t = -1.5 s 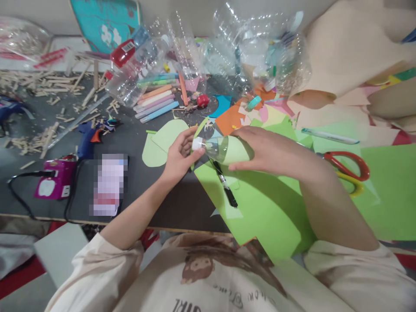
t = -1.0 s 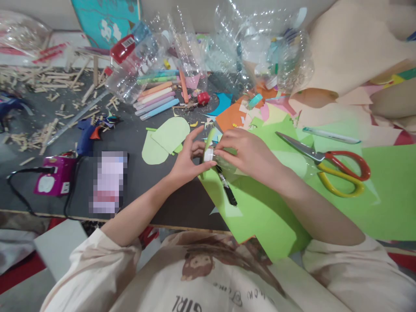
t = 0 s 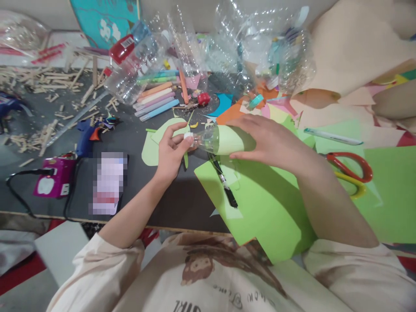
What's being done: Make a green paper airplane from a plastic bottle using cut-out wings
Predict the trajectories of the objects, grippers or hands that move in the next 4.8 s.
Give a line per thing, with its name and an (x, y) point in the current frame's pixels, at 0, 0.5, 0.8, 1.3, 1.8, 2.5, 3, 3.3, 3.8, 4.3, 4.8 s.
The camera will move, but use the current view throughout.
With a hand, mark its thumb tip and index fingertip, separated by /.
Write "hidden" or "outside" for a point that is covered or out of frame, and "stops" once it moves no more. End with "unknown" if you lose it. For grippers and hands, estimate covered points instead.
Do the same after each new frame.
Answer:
plastic bottle wrapped in light green paper: (234, 139) (246, 134) (241, 134) (238, 126) (237, 126) (232, 119) (199, 90) (200, 87) (219, 111) (220, 106) (220, 108)
black marker pen: (224, 183) (224, 183) (224, 183) (224, 183) (224, 183) (224, 183) (227, 185) (246, 162) (259, 145) stops
small rounded green paper strip: (186, 159) (196, 130) (193, 129) hidden hidden hidden (206, 160) (210, 158) (217, 170) (213, 161) (213, 162)
left hand: (192, 136)/(188, 126) (203, 150)/(193, 130) (200, 148)/(189, 125) (220, 179)/(232, 182) (227, 184)/(228, 179) (227, 183)/(227, 179) (208, 157)/(207, 147) (208, 157)/(208, 147) (219, 167)/(219, 160) (215, 160)/(217, 150) (216, 165)/(216, 152)
right hand: (228, 153)/(222, 127) (217, 151)/(210, 144) (269, 101)/(259, 126) (241, 135)/(217, 140) (240, 144)/(225, 141) (247, 128)/(224, 139) (218, 174)/(228, 180) (241, 152)/(249, 160) (221, 177)/(217, 161) (223, 162)/(223, 156) (223, 163)/(225, 157)

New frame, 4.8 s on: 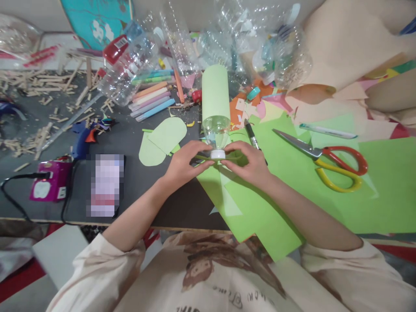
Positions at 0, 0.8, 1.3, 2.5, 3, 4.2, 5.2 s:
small rounded green paper strip: (211, 160) (213, 161) (211, 163) (206, 162) (207, 163) (225, 175) (223, 176)
small rounded green paper strip: (176, 149) (176, 149) (176, 149) (176, 149) (175, 148) (231, 163) (227, 164)
left hand: (214, 163)/(213, 150) (212, 160)/(211, 154) (213, 162)/(212, 156) (162, 137)/(167, 130) (181, 153)/(178, 146) (229, 164)/(218, 168) (219, 171)/(220, 165)
right hand: (220, 161)/(222, 155) (222, 161)/(225, 156) (221, 162)/(224, 158) (227, 166)/(222, 168) (224, 165)/(223, 171) (234, 159)/(231, 153) (220, 169)/(218, 165)

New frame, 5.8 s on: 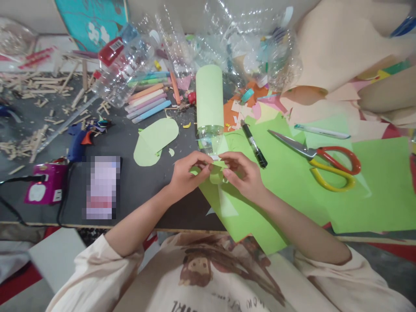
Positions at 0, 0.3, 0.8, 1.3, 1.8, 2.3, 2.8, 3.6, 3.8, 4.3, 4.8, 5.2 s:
small rounded green paper strip: (216, 177) (217, 177) (217, 179) (219, 182) (218, 183) (219, 183) (216, 183) (218, 184) (218, 185) (217, 171) (219, 164) (222, 164)
small rounded green paper strip: (219, 164) (219, 163) (215, 158) (213, 163) (215, 164) (217, 160) (218, 162) (216, 160) (215, 163) (209, 152) (212, 145) (220, 155)
left hand: (211, 165)/(211, 166) (215, 168)/(212, 168) (215, 166)/(206, 175) (218, 164)/(209, 173) (220, 165)/(207, 175) (216, 163)/(206, 176) (216, 164)/(206, 175) (217, 168)/(207, 174) (216, 170)/(210, 174) (217, 160)/(204, 167) (215, 163)/(209, 155) (219, 174)/(216, 159)
right hand: (221, 171)/(216, 161) (218, 167)/(218, 169) (216, 168)/(218, 171) (215, 171)/(223, 178) (214, 170)/(222, 178) (216, 167)/(225, 177) (217, 167)/(228, 180) (213, 168)/(223, 176) (213, 172)/(224, 179) (215, 168)/(221, 172) (220, 167)/(227, 176) (209, 184)/(229, 189)

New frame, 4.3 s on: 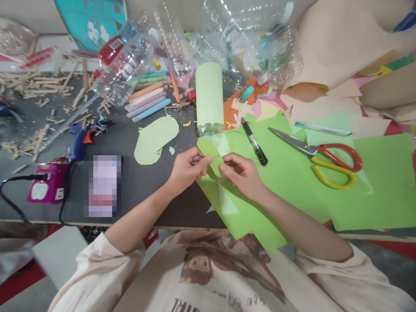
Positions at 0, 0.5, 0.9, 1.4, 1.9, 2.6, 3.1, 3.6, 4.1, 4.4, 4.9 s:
small rounded green paper strip: (217, 169) (219, 162) (222, 162) (222, 167) (217, 167) (217, 166) (216, 166) (216, 167) (216, 166) (216, 166) (209, 168)
small rounded green paper strip: (209, 150) (212, 143) (220, 153) (225, 156) (221, 162) (222, 161) (222, 161) (222, 162) (223, 161) (222, 161) (217, 152)
left hand: (217, 158)/(204, 165) (215, 161)/(209, 153) (219, 172)/(216, 157) (216, 165)/(219, 163) (216, 163)/(218, 166) (225, 167)/(218, 166) (225, 168)/(219, 172) (224, 169)/(219, 175) (225, 168)/(217, 175) (223, 166)/(217, 176) (217, 156)/(208, 170)
right hand: (215, 166)/(221, 170) (220, 165)/(227, 174) (209, 182)/(229, 187) (228, 162)/(226, 167) (227, 160)/(225, 162) (229, 156)/(229, 162) (228, 155)/(228, 162) (229, 154)/(229, 162) (231, 152)/(230, 162) (232, 152)/(229, 161) (227, 163)/(225, 167)

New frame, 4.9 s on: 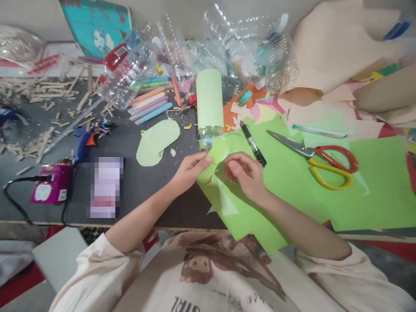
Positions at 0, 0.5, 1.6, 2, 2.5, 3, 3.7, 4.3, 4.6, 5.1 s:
small rounded green paper strip: (209, 169) (216, 174) (219, 177) (218, 179) (220, 177) (222, 181) (224, 175) (223, 172) (224, 173) (221, 175)
small rounded green paper strip: (217, 153) (218, 159) (220, 163) (218, 164) (216, 162) (216, 161) (217, 159) (217, 160) (217, 160) (218, 157)
left hand: (217, 157)/(209, 171) (223, 164)/(210, 172) (222, 166)/(210, 179) (224, 168)/(212, 173) (218, 168)/(214, 172) (221, 170)/(216, 172) (221, 168)/(217, 172) (211, 162)/(206, 150) (208, 159)/(211, 149) (215, 177)/(226, 159)
right hand: (227, 164)/(225, 168) (222, 163)/(225, 173) (214, 173)/(227, 175) (216, 168)/(227, 175) (215, 170)/(221, 173) (215, 170)/(225, 174) (219, 165)/(222, 168) stops

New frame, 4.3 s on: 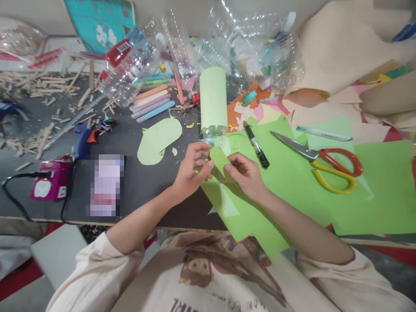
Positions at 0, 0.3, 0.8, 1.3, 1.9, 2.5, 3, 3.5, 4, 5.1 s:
small rounded green paper strip: (226, 173) (226, 174) (223, 176) hidden hidden (204, 172) (218, 167) (219, 165) (218, 165) (200, 172)
left hand: (214, 162)/(208, 150) (211, 159)/(214, 149) (217, 178)/(229, 160) (205, 174)/(232, 166) (222, 177)/(229, 174) (222, 176)/(218, 167) (223, 170)/(217, 167) stops

